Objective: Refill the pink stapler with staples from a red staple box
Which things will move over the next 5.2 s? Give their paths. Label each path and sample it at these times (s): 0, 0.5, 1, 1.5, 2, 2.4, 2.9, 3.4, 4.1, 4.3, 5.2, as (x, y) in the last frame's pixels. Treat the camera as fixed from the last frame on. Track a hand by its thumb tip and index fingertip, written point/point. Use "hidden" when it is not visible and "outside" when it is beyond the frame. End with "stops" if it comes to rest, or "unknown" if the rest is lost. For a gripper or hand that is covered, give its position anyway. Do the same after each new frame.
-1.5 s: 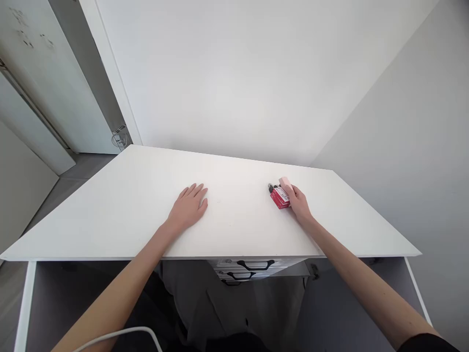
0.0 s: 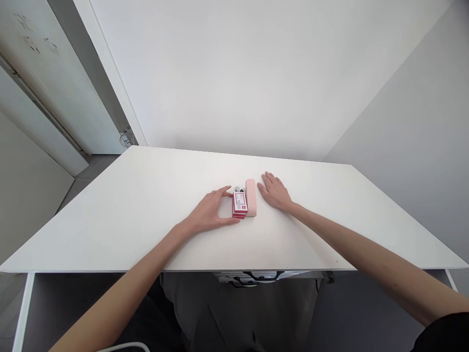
red and white staple box: (240, 200) (215, 193) (174, 182) (177, 185) stops
red and white staple box: (239, 208) (212, 199) (164, 184) (162, 188) stops
red and white staple box: (238, 214) (211, 202) (160, 189) (151, 190) (150, 197) stops
small black and silver staple remover: (238, 189) (238, 189) (238, 189) (238, 189) (238, 189) (238, 189) (241, 194) (191, 176) (183, 176) stops
left hand: (239, 221)/(233, 186) (215, 208)/(205, 180) (175, 193)/(153, 171) (169, 197)/(146, 173) (167, 200)/(161, 183) (192, 199)/(183, 179) (239, 208)/(245, 191) (201, 185)/(198, 172) (220, 195)/(225, 177) (238, 199)/(241, 171) (244, 199)/(245, 179)
right hand: (259, 184)/(261, 176) (260, 182)/(261, 175) (261, 183)/(262, 176) (261, 183)/(261, 177) (261, 183)/(261, 177) (261, 183)/(262, 177) (261, 183)/(262, 176) (261, 182)/(261, 176) (261, 183)/(262, 176) (261, 183)/(262, 176) (264, 173)/(259, 178)

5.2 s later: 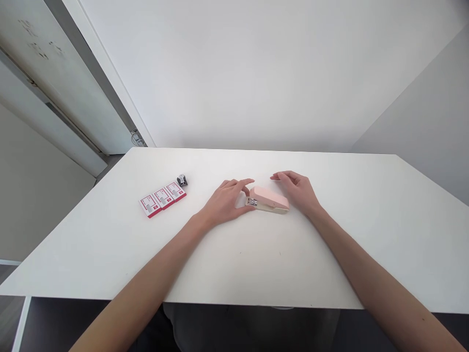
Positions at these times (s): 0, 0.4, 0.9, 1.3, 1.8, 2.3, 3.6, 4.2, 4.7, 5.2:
pink stapler: (268, 199) (262, 191) (260, 191) (258, 192) (258, 194) (256, 197) (249, 190) (199, 175) stops
left hand: (254, 208)/(256, 183) (252, 196)/(250, 195) (254, 201)/(250, 200) (255, 206)/(253, 199) (254, 202)/(253, 203) (254, 204)/(255, 207) (209, 161)/(207, 166) (198, 169)/(195, 172) (228, 180)/(222, 176) (202, 181)/(199, 186)
right hand: (279, 174)/(273, 179) (255, 196)/(257, 188) (255, 192)/(253, 189) (257, 189)/(250, 187) (257, 191)/(248, 188) (259, 192)/(247, 193) (247, 192)/(246, 188) (215, 190)/(219, 170) (225, 189)/(223, 181) (239, 177)/(235, 176)

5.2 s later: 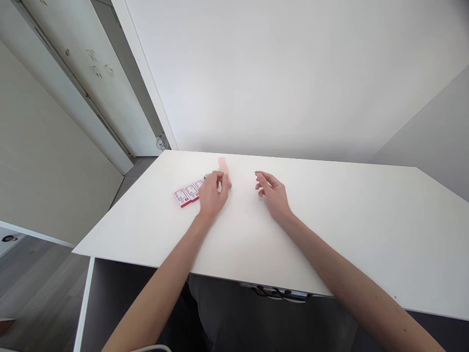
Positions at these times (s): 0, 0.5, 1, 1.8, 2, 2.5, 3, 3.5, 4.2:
red and white staple box: (199, 184) (205, 192) (229, 201) (225, 197) (226, 193) (227, 191) (232, 193) (235, 195) (233, 199)
left hand: (227, 176)/(224, 181) (213, 196)/(203, 180) (240, 215)/(228, 191) (216, 192)/(218, 194) (222, 195)/(221, 192) (222, 195)/(215, 198) (227, 200)/(222, 190) (230, 204)/(230, 189) (231, 205)/(232, 186)
right hand: (259, 175)/(254, 175) (256, 178)/(251, 179) (235, 208)/(228, 206) (243, 196)/(235, 196) (242, 194)/(237, 193) (243, 189)/(239, 185) (246, 188)/(238, 187) (247, 187)/(240, 186) (238, 201)/(231, 193)

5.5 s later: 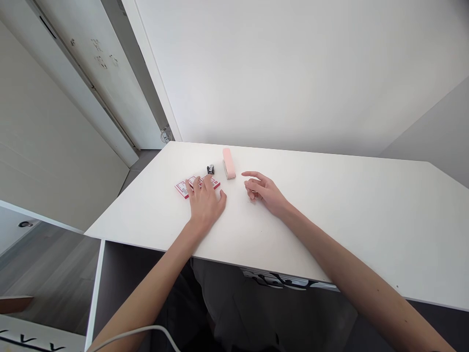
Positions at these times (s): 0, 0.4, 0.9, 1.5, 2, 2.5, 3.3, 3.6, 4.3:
left hand: (222, 191)/(218, 178) (212, 187)/(211, 178) (227, 197)/(229, 201) (244, 197)/(238, 204) stops
right hand: (245, 183)/(241, 176) (245, 183)/(242, 177) (244, 182)/(241, 182) (243, 178)/(257, 189) stops

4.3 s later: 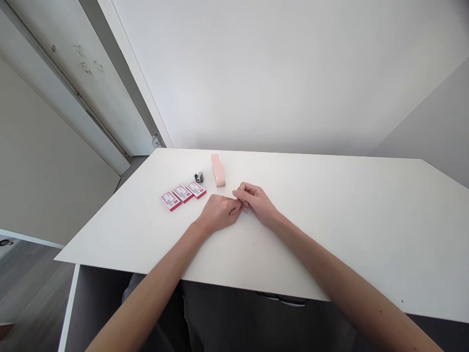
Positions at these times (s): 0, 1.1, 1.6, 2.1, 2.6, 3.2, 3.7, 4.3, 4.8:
pink stapler: (218, 170) (218, 170) (218, 170) (218, 170) (218, 170) (218, 170) (218, 170) (226, 174) (242, 182)
left hand: (235, 207)/(226, 216) (233, 208)/(227, 218) (233, 208)/(227, 218) (233, 208)/(227, 218) (233, 209)/(227, 218) (229, 203)/(225, 214) (226, 190)/(216, 175) (236, 197)/(233, 182) (230, 198)/(236, 195)
right hand: (232, 193)/(246, 200) (230, 194)/(245, 201) (230, 193)/(245, 201) (229, 193)/(245, 201) (231, 192)/(245, 201) (232, 191)/(246, 200) (231, 192)/(246, 199) (234, 189)/(247, 198) (242, 187)/(243, 173)

